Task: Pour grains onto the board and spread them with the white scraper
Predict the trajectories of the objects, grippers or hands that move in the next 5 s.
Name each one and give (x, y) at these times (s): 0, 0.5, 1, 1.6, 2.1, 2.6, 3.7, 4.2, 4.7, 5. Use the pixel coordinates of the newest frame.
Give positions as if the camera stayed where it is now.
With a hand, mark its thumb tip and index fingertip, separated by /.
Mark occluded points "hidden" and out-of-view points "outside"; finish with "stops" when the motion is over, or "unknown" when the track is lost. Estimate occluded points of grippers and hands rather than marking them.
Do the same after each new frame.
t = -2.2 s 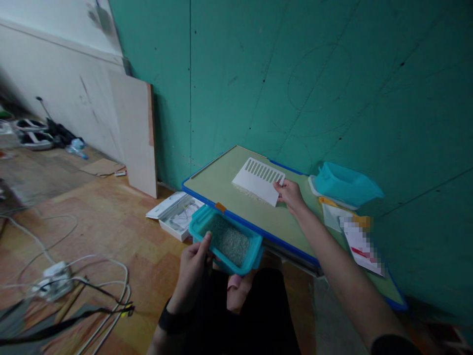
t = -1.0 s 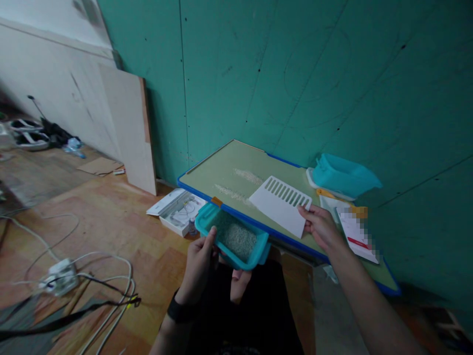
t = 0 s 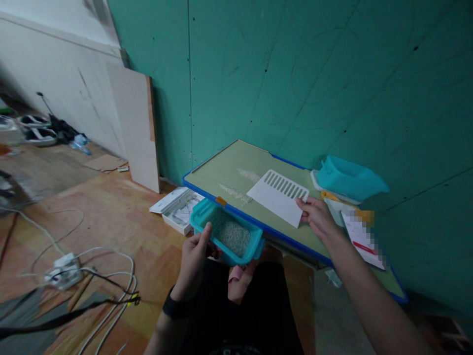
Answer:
white slotted scraper: (279, 196) (262, 201) (269, 192) (253, 199) (265, 188) (240, 182) (248, 177) (244, 171) (279, 163) (265, 167)
teal container of grains: (227, 232) (221, 231) (220, 229) (221, 230) (216, 228) (213, 226) (214, 227) (216, 227) (219, 228) (222, 231)
left hand: (212, 225)/(214, 248) (207, 225)/(211, 247) (205, 223)/(207, 245) (206, 221)/(209, 244) (201, 220)/(202, 241) (197, 215)/(198, 236) (199, 217)/(199, 239) (202, 219)/(202, 240) (205, 220)/(205, 241) (208, 223)/(207, 247)
right hand: (293, 199)/(295, 201) (277, 203)/(278, 205) (281, 194)/(284, 196) (267, 200)/(270, 203) (276, 191)/(278, 192) (254, 185)/(256, 186) (258, 183)/(258, 184) (253, 176)/(252, 180) (289, 169)/(289, 171) (278, 172)/(276, 172)

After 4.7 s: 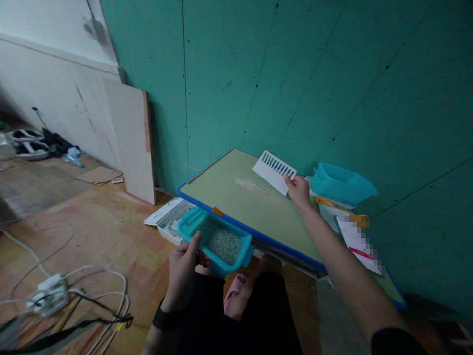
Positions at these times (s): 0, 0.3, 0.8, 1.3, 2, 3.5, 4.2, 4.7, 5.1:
white slotted scraper: (274, 172) (261, 176) (259, 176) (303, 199) (276, 191) (290, 208) (267, 220) (273, 204) (261, 211)
teal container of grains: (216, 241) (219, 243) (224, 245) (230, 247) (229, 247) (230, 247) (231, 248) (226, 245) (220, 243)
left hand: (202, 233)/(202, 255) (205, 236)/(205, 261) (209, 237)/(210, 261) (217, 243)/(217, 265) (216, 241)/(216, 264) (214, 241)/(217, 262) (214, 240)/(218, 263) (209, 237)/(211, 262) (204, 236)/(208, 261)
right hand: (283, 178)/(283, 180) (273, 180)/(272, 181) (274, 182)/(272, 181) (318, 206)/(316, 204) (291, 197)/(289, 198) (304, 212)/(304, 213) (287, 221)/(285, 223) (286, 207)/(288, 209) (277, 215)/(276, 215)

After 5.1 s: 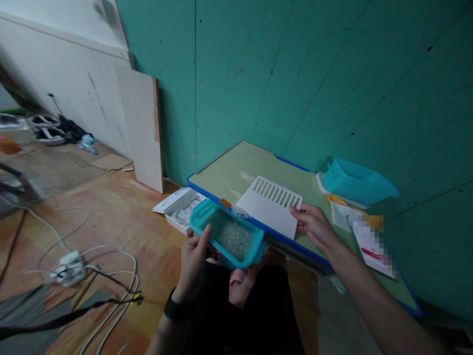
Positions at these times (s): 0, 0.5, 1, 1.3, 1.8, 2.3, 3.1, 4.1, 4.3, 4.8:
white slotted scraper: (270, 205) (272, 188) (252, 193) (254, 195) (274, 191) (311, 196) (262, 174) (282, 201) (273, 207) (274, 201)
right hand: (287, 210)/(286, 210) (284, 192)/(286, 194) (266, 195)/(267, 197) (269, 197)/(271, 199) (292, 198)/(293, 199) (326, 202)/(326, 201) (274, 177)/(276, 178) (296, 205)/(297, 207) (290, 209)/(290, 211) (292, 205)/(291, 206)

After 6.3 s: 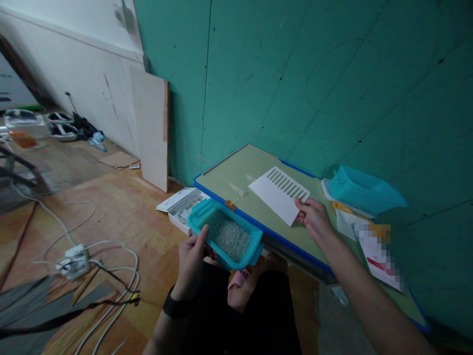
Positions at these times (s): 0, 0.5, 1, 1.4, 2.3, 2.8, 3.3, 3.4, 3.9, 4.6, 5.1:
white slotted scraper: (279, 194) (259, 199) (262, 179) (253, 175) (249, 192) (304, 181) (280, 175) (272, 174) (257, 175) (280, 185) (288, 185)
teal container of grains: (225, 234) (217, 230) (216, 228) (216, 229) (220, 231) (221, 231) (226, 234) stops
left hand: (210, 227)/(212, 250) (203, 223)/(204, 247) (202, 224)/(203, 246) (201, 222)/(202, 244) (205, 223)/(206, 248) (207, 225)/(208, 248) (211, 226)/(212, 250) (212, 226)/(212, 251) (211, 228)/(211, 253) (214, 229)/(215, 254) (215, 229)/(216, 253)
right hand: (290, 198)/(293, 200) (273, 201)/(275, 203) (273, 184)/(276, 186) (265, 179)/(267, 180) (262, 196)/(266, 198) (314, 188)/(316, 188) (290, 179)/(291, 178) (283, 177)/(284, 176) (270, 177)/(273, 178) (290, 189)/(293, 189) (301, 191)/(304, 192)

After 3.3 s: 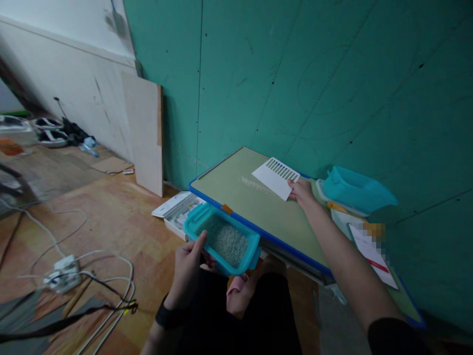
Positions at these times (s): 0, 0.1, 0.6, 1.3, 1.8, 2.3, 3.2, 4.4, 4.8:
white slotted scraper: (276, 177) (268, 176) (253, 177) (276, 187) (284, 187) (276, 188) (262, 189) (289, 209) (277, 215)
right hand: (286, 181)/(287, 180) (279, 179)/(280, 179) (266, 179)/(268, 180) (286, 191)/(289, 191) (296, 193)/(299, 194) unknown

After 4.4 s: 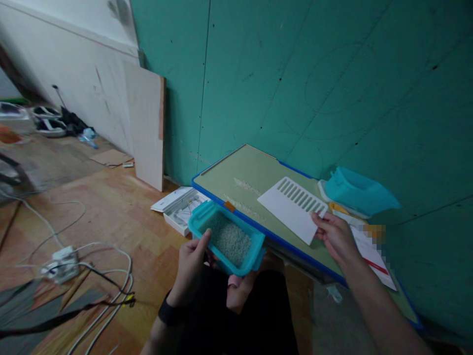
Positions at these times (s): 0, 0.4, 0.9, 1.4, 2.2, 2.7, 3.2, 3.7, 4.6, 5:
white slotted scraper: (293, 208) (280, 213) (281, 203) (263, 205) (251, 197) (258, 201) (292, 187) (257, 178) (288, 202) (266, 191)
teal container of grains: (227, 239) (228, 238) (224, 237) (221, 235) (218, 232) (221, 233) stops
left hand: (211, 230)/(213, 256) (212, 230)/(213, 256) (209, 229)/(209, 253) (206, 227)/(206, 251) (202, 224)/(202, 247) (205, 225)/(205, 249) (208, 227)/(207, 252) stops
right hand: (308, 213)/(308, 214) (296, 217)/(296, 220) (295, 207)/(295, 209) (280, 207)/(281, 209) (264, 200)/(267, 202) (274, 202)/(276, 205) (303, 192)/(304, 191) (268, 181)/(270, 183) (302, 208)/(302, 209) (278, 195)/(281, 197)

